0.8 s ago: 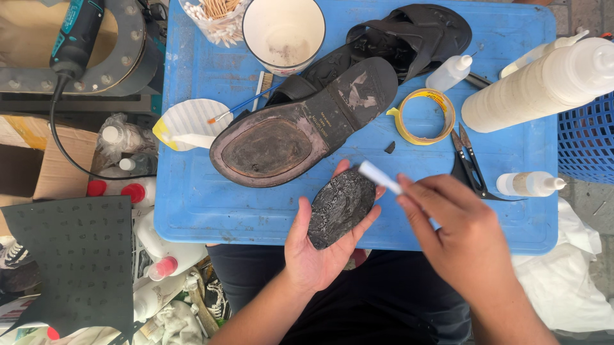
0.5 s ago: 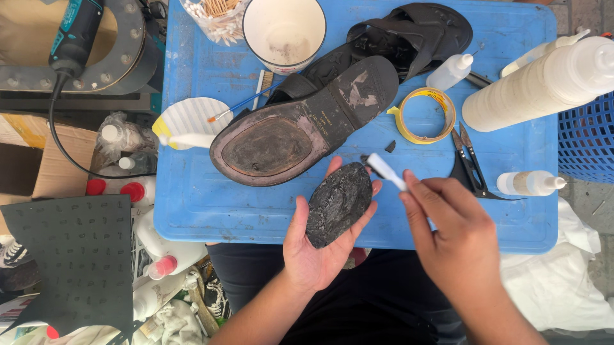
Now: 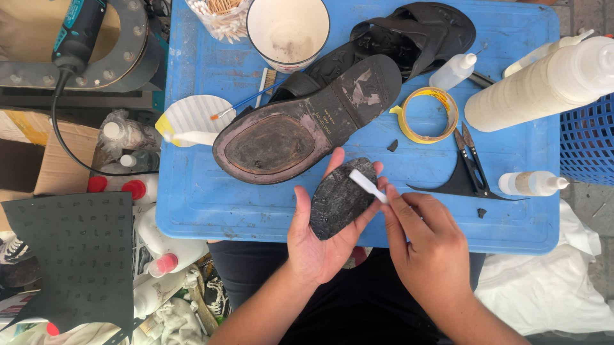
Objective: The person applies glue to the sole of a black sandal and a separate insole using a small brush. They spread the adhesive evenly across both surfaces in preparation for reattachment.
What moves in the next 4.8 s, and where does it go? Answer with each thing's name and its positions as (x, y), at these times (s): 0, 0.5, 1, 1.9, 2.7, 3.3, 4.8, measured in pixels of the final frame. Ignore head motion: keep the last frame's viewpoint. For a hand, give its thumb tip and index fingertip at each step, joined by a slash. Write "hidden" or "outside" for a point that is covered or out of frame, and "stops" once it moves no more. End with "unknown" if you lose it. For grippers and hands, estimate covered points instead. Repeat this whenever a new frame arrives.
black oval insole piece: (342, 198) (350, 197) (353, 197) (352, 191) (346, 193) (347, 203) (342, 208)
white toothbrush with dark bristles: (375, 192) (351, 221) (360, 225) (351, 238) (374, 206) (377, 199) (385, 191)
left hand: (291, 185)/(342, 150) (277, 183)/(356, 152) (272, 177)/(365, 155) (269, 179)/(356, 147) (296, 178)/(348, 149) (300, 186)/(353, 153) (300, 188)/(343, 155)
right hand: (384, 214)/(385, 190) (368, 236)/(368, 208) (374, 237)/(373, 212) (369, 256)/(371, 236) (389, 227)/(393, 208) (388, 219)/(395, 199) (396, 206)/(403, 189)

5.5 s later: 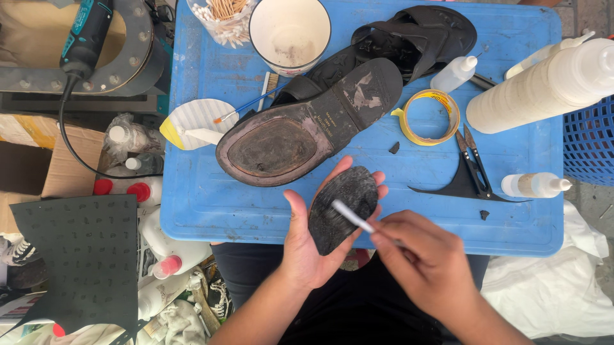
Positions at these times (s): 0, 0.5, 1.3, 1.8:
black oval insole piece: (342, 209) (214, 232) (216, 206) (216, 206)
white toothbrush with dark bristles: (361, 222) (395, 187) (381, 189) (378, 192)
left hand: (281, 192)/(350, 160) (135, 203)/(219, 197) (185, 170)/(175, 170) (153, 185)/(152, 186)
right hand: (377, 241)/(375, 226) (408, 200)/(402, 197) (396, 205)/(387, 193) (391, 205)/(382, 194)

